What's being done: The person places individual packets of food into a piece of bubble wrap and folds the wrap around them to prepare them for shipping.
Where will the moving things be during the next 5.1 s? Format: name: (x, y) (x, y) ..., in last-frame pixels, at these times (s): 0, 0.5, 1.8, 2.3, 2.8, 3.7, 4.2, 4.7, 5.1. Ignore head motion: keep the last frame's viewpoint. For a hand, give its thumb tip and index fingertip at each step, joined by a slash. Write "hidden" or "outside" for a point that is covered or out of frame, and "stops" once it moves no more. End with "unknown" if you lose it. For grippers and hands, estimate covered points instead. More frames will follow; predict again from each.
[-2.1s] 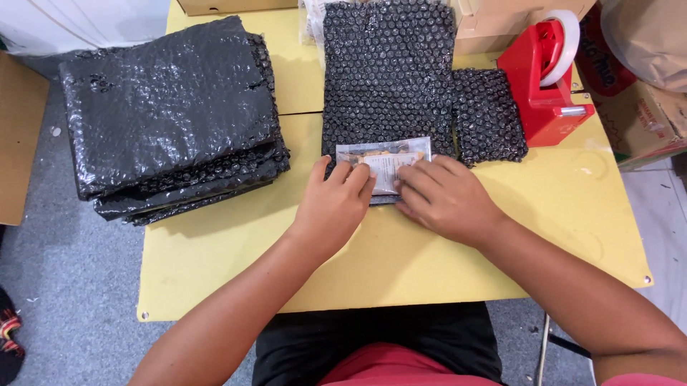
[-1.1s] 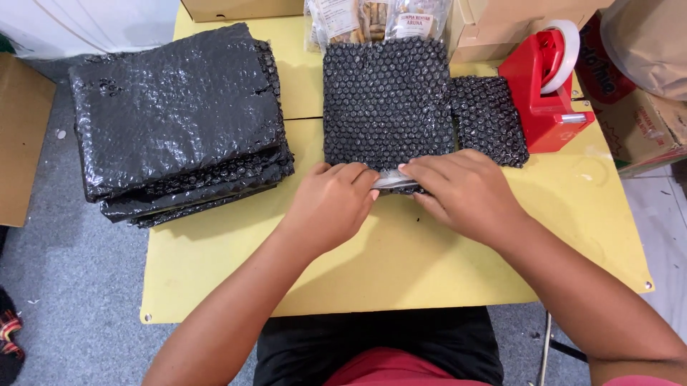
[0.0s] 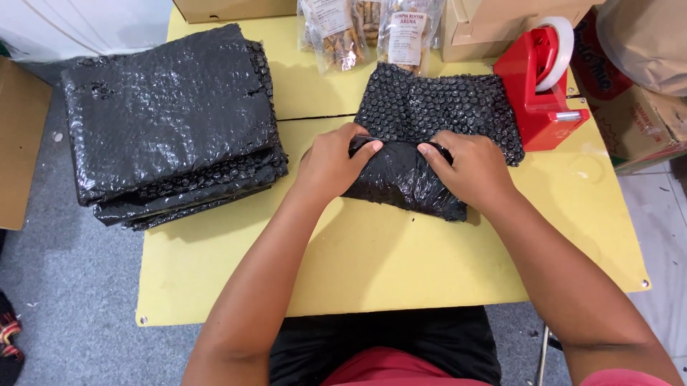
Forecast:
black bubble wrap sheet: (410, 148) (412, 152) (399, 156) (399, 158) (402, 167) (374, 176) (374, 183) (389, 172) (389, 178)
left hand: (375, 143)/(363, 135) (364, 145)/(354, 128) (404, 188)/(400, 157) (401, 189)/(398, 163) (402, 189)/(392, 165) (380, 222)/(362, 191) (361, 203)/(373, 137) (380, 185)/(370, 159) (371, 167)/(363, 156)
right hand: (424, 144)/(433, 147) (435, 152)/(442, 160) (431, 170)/(432, 168) (438, 113)/(445, 98) (433, 118)/(438, 113) (377, 218)/(385, 175) (388, 211)/(378, 178) (410, 183)/(402, 163) (412, 153)/(399, 150)

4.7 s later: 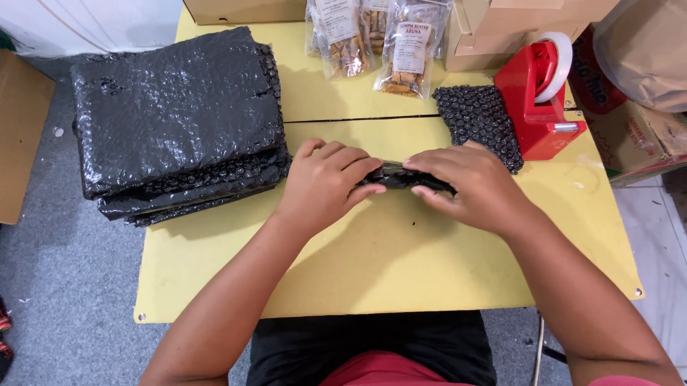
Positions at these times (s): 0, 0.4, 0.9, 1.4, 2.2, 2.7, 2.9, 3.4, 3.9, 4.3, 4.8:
black bubble wrap sheet: (394, 176) (394, 182) (394, 172) (395, 156) (388, 129) (378, 137) (386, 152) (396, 176) (393, 178) (398, 181) (406, 195)
left hand: (385, 188)/(376, 163) (376, 170)/(369, 159) (366, 157)/(358, 144) (364, 172)/(358, 145) (385, 151)/(359, 127) (375, 150)/(362, 130) (371, 145)/(373, 131) (376, 152)/(392, 144) (381, 162)/(381, 143) (383, 192)/(414, 161) (395, 190)/(420, 181)
right hand: (414, 187)/(407, 167) (416, 158)/(404, 155) (418, 149)/(410, 145) (427, 141)/(420, 139) (418, 132)/(414, 127) (375, 173)/(383, 154) (384, 173)/(375, 156) (424, 148)/(419, 124) (435, 164)/(432, 152) (449, 175)/(444, 172) (463, 204)/(451, 204)

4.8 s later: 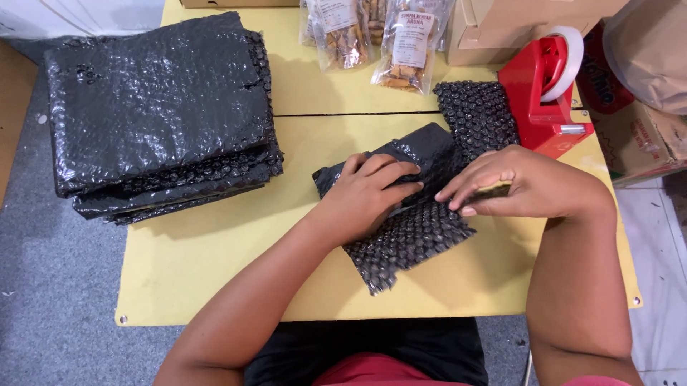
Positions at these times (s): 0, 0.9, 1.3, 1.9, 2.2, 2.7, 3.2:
black bubble wrap sheet: (403, 202) (395, 210) (393, 210) (390, 176) (394, 168) stops
left hand: (392, 195)/(418, 186) (376, 204)/(379, 199) (381, 201)/(377, 203) (367, 233)/(377, 169) (367, 194)/(356, 192) (368, 188)/(363, 189) (360, 201)/(372, 185)
right hand: (464, 215)/(451, 213) (426, 202)/(420, 195) (409, 275)/(400, 238) (404, 164)/(398, 162) (457, 220)/(418, 157) (422, 151)/(420, 148) (430, 167)/(433, 172)

